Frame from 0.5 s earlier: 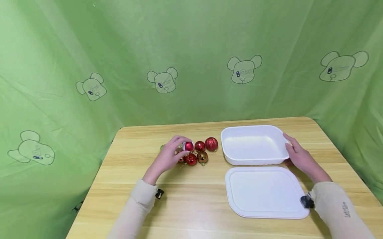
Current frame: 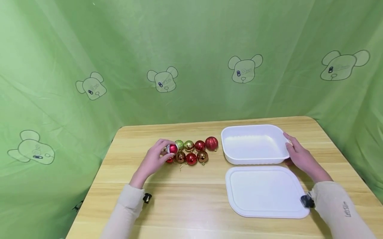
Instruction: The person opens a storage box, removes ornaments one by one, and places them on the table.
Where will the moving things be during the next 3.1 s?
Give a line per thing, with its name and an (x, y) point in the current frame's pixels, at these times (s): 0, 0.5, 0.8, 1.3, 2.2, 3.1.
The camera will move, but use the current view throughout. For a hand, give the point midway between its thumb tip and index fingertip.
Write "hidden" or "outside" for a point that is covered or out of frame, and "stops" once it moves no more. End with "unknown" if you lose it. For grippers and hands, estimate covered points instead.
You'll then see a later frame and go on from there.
red ornament with a white patterned band: (172, 149) (163, 152) (160, 152) (158, 154) stops
left hand: (184, 149) (175, 151) (172, 152) (170, 154) stops

